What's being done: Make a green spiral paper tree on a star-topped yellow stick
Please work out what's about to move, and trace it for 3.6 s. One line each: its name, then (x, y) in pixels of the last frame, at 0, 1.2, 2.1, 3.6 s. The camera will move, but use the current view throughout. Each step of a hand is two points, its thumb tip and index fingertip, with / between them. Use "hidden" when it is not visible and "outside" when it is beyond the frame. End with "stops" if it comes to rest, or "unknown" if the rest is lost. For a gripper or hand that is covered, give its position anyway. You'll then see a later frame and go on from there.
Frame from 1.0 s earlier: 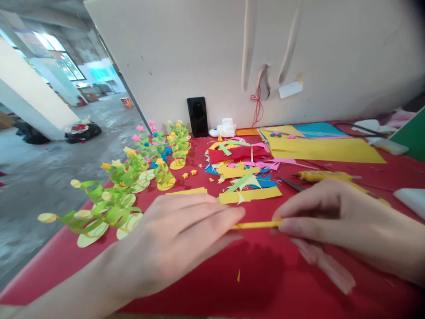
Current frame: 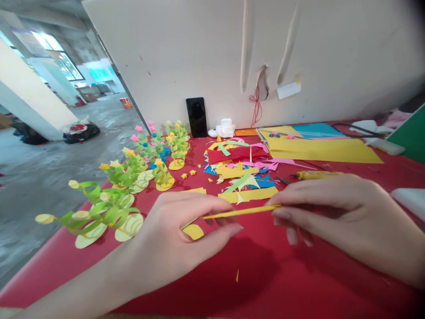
rolled yellow paper stick: (240, 212) (256, 232) (252, 232) (248, 226)
left hand: (234, 227)/(235, 211) (249, 238)/(246, 286) (253, 235)/(258, 251) (245, 231)/(251, 231)
right hand: (274, 218)/(279, 226) (264, 231)/(265, 240) (258, 229)/(255, 234) (256, 220)/(259, 235)

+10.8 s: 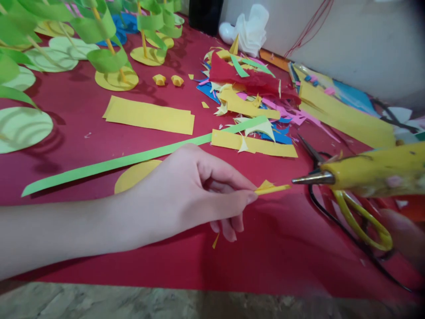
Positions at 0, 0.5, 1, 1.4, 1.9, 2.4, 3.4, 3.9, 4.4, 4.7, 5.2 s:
rolled yellow paper stick: (256, 192) (257, 190) (258, 192) (266, 208) (264, 245) (265, 248) (261, 263) (262, 265) (263, 269) stops
yellow hot glue gun: hidden hidden (393, 156) (367, 161) (368, 168) stops
left hand: (252, 201)/(262, 215) (256, 200)/(255, 222) (258, 203)/(259, 219) (262, 216)/(269, 229) (265, 250)/(266, 255) (260, 252)/(261, 258) (260, 263)/(260, 277) (262, 270)/(263, 285) (260, 270)/(257, 287) (261, 265)/(254, 282) (263, 265)/(259, 280)

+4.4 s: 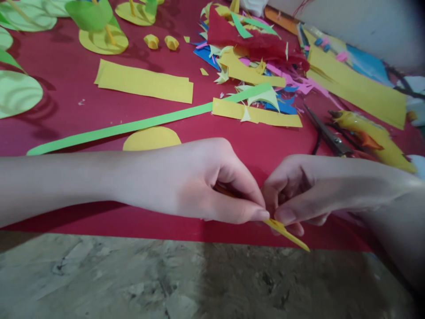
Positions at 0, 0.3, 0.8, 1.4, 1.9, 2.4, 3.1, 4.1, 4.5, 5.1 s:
left hand: (263, 218)/(260, 234) (264, 213)/(257, 231) (266, 214)/(262, 229) (268, 219)/(269, 228) (264, 216)/(271, 225) (266, 217)/(265, 224) (263, 214)/(274, 222) (263, 216)/(257, 217) (260, 217)/(254, 219) (265, 215)/(268, 220)
right hand: (278, 223)/(278, 231) (272, 220)/(276, 230) (275, 223)/(277, 233) (276, 225)/(275, 234) (272, 220)/(273, 233) (272, 219)/(272, 230) (276, 224)/(275, 232) (277, 227)/(279, 232) (282, 232)/(278, 230) (282, 232)/(283, 230)

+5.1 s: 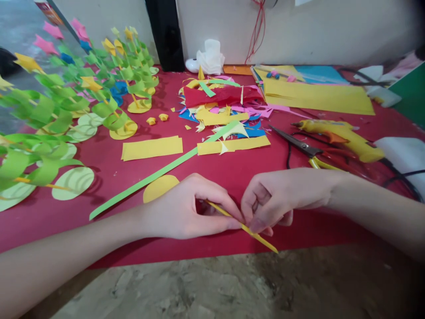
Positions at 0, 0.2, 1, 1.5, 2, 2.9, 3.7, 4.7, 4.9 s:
left hand: (239, 225)/(244, 228) (239, 224)/(243, 229) (238, 223)/(238, 229) (239, 222)/(238, 228) (236, 221)/(236, 230) (238, 220)/(236, 233) (236, 223)/(234, 237) (238, 220)/(237, 235) (237, 219)/(238, 233)
right hand: (250, 235)/(258, 234) (249, 235)/(258, 236) (250, 230)/(265, 239) (252, 228)/(266, 239) (246, 225)/(246, 226) (257, 164)/(273, 177) (265, 194)/(262, 190) (253, 170)/(274, 186) (254, 189)/(276, 195)

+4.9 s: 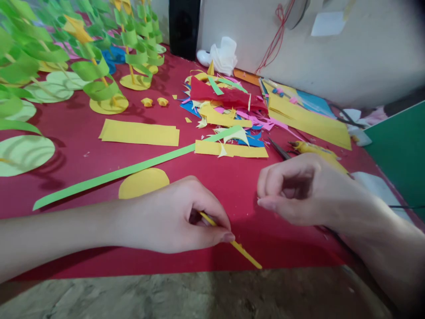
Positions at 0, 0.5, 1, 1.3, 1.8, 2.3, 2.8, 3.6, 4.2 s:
rolled yellow paper stick: (231, 240) (232, 241) (233, 241) (232, 241) (232, 241) (234, 239) (230, 195) (231, 191) (230, 190)
left hand: (230, 233)/(227, 248) (230, 234)/(226, 248) (231, 236)/(231, 247) (231, 233)/(231, 244) (230, 235)/(231, 247) (233, 234)/(233, 242) (228, 200)/(231, 196) (223, 192)/(229, 195) (225, 191)/(230, 194)
right hand: (256, 203)/(278, 213) (267, 197)/(284, 196) (267, 228)/(252, 221) (270, 245)/(268, 248) (259, 254)/(251, 251) (263, 206)/(266, 211) (259, 168)/(251, 171) (256, 204)/(265, 186) (258, 201)/(267, 194)

